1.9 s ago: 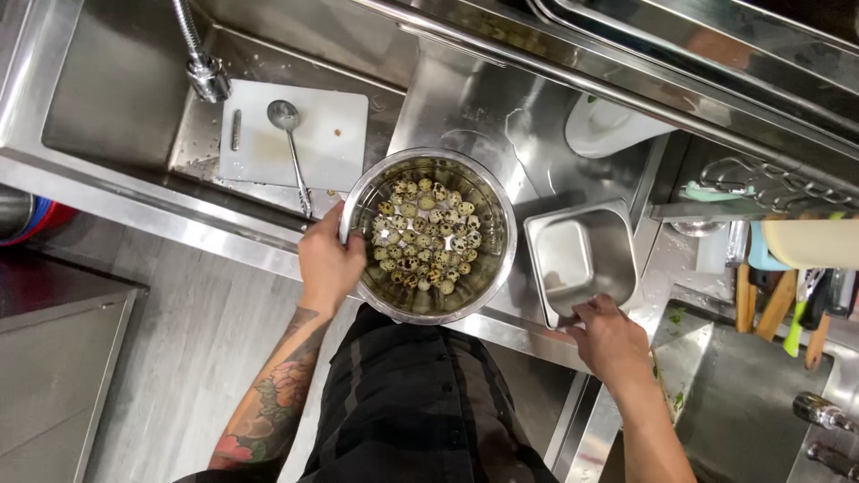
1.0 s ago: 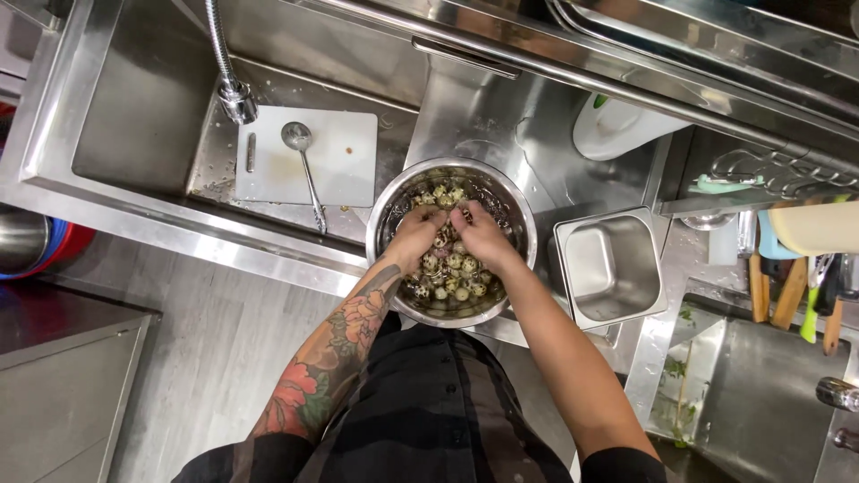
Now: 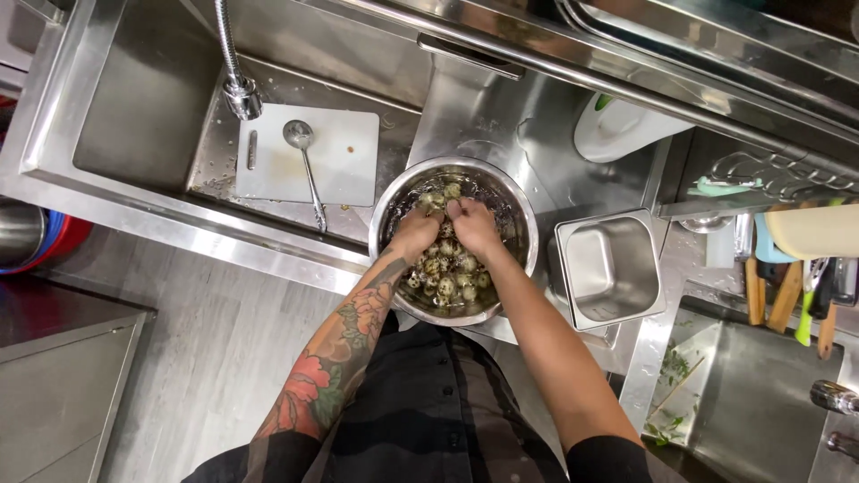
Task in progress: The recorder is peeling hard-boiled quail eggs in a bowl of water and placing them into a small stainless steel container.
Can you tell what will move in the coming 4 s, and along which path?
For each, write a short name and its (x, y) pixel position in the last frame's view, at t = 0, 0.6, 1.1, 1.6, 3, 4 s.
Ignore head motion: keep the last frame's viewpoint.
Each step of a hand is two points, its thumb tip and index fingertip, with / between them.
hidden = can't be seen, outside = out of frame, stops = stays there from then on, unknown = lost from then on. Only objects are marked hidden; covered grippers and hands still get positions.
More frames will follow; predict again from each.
quail egg: hidden hidden (422, 195) (423, 206) (414, 213) (411, 218)
left hand: (438, 213)/(427, 204) (425, 198)/(429, 201) (412, 198)/(417, 191) (419, 207)/(420, 199) (413, 218)/(416, 208) (413, 222)/(411, 210)
right hand: (450, 202)/(451, 205) (437, 194)/(438, 195) (422, 204)/(424, 195) (429, 220)/(419, 199) (417, 220)/(416, 217) (420, 219)/(418, 215)

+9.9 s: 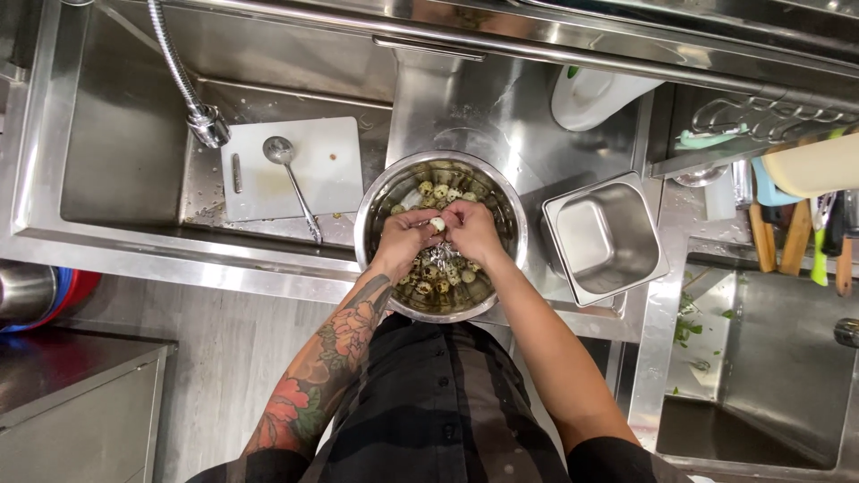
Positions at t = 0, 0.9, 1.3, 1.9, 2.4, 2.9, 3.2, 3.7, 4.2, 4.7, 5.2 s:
quail egg: (438, 223) (437, 219) (435, 216) (440, 221) (439, 224) (442, 223) (437, 220) (443, 226) (443, 223) (457, 222) (515, 229)
left hand: (435, 226)/(439, 214) (440, 227)/(433, 215) (437, 229)/(436, 218) (439, 229)/(443, 216) (440, 230)/(442, 213) (443, 222)/(446, 220) (440, 226)/(439, 210) (440, 223)/(443, 214) (438, 220)/(437, 215) (437, 205)/(434, 197) (421, 240)/(429, 202)
right hand: (445, 215)/(443, 223) (448, 214)/(448, 217) (455, 226)/(448, 219) (453, 214)/(457, 220) (446, 215)/(447, 217) (451, 211)/(452, 213) (454, 214)/(451, 210) (451, 214)/(450, 214) (454, 218)/(452, 216) (458, 232)/(457, 212) (577, 263)/(592, 243)

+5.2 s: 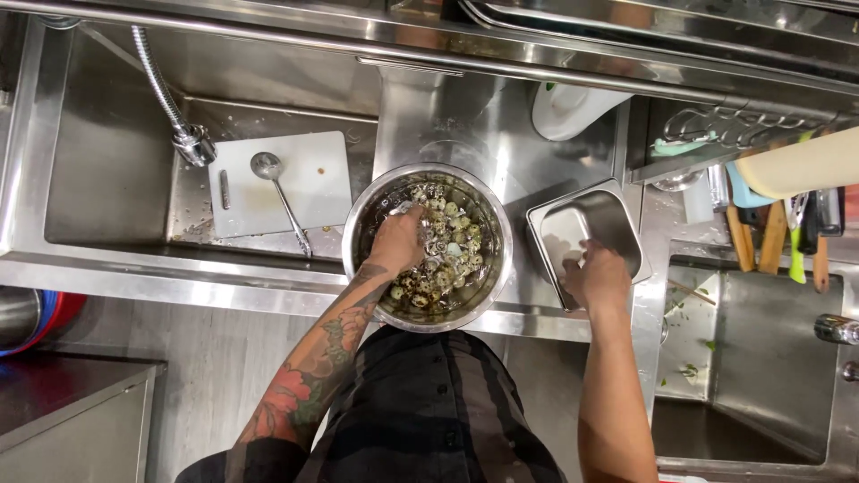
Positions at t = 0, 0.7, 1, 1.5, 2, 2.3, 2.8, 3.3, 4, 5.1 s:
quail egg: (504, 236) (592, 244) stops
left hand: (413, 248)/(419, 211) (439, 228)/(434, 201) (442, 227)/(438, 210) (446, 224)/(446, 209) (435, 230)/(433, 211) (432, 234)/(427, 217) (423, 238)/(431, 219) (432, 236)/(429, 218) (437, 234)/(426, 221) (437, 236)/(440, 222)
right hand: (567, 266)/(580, 247) (437, 212)/(433, 209) (448, 204)/(440, 227) (456, 200)/(442, 231) (438, 223)/(435, 222) (437, 229)/(435, 226) (439, 231)/(435, 227) (447, 232)/(445, 230) (440, 222)/(438, 225) (442, 222)/(442, 225)

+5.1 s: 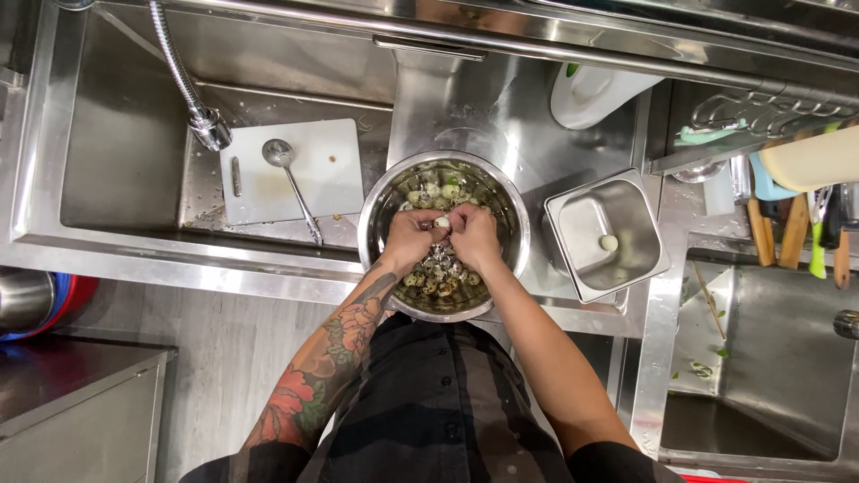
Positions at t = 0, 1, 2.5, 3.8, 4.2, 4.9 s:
quail egg: (442, 223) (440, 224) (436, 219) hidden hidden (534, 280)
right hand: (451, 216)/(450, 219) (457, 228)/(458, 224) (447, 214)/(443, 221) (592, 237)/(601, 232) (499, 294)/(509, 272) (508, 287)/(521, 270)

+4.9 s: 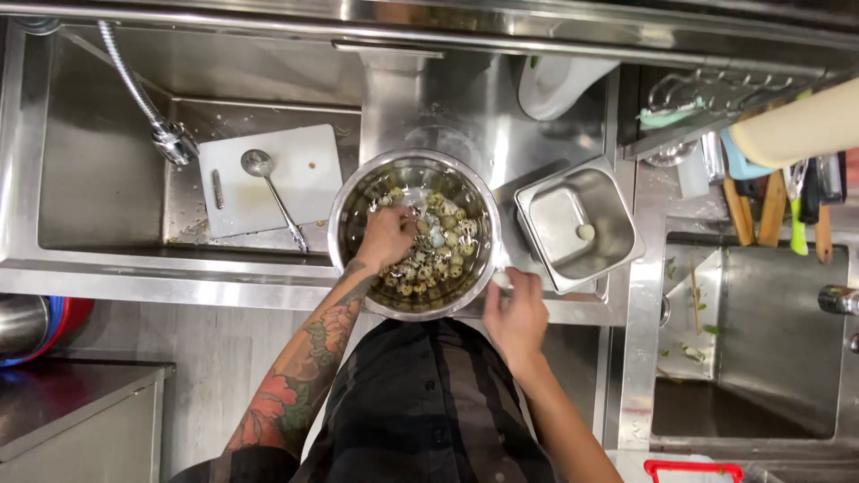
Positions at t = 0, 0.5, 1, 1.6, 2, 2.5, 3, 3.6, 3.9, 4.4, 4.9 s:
quail egg: (501, 278) (429, 222) (543, 212) stops
left hand: (410, 226)/(415, 221) (416, 220)/(418, 207) (428, 212)/(435, 216) (427, 213)/(429, 204) (427, 214)/(429, 201) (428, 219)/(425, 207) (426, 218)/(423, 207) (425, 216)/(426, 210) (426, 218)/(425, 207) (424, 216)/(425, 204) (422, 219)/(415, 208)
right hand: (490, 285)/(502, 267) (448, 236)/(447, 218) (480, 231)/(480, 213) (430, 217)/(424, 206) (431, 218)/(428, 202) (435, 213)/(435, 210) (437, 210)/(436, 207) (439, 211)/(438, 213) (432, 209)/(431, 207) (430, 204)/(427, 212) (427, 208)/(424, 212)

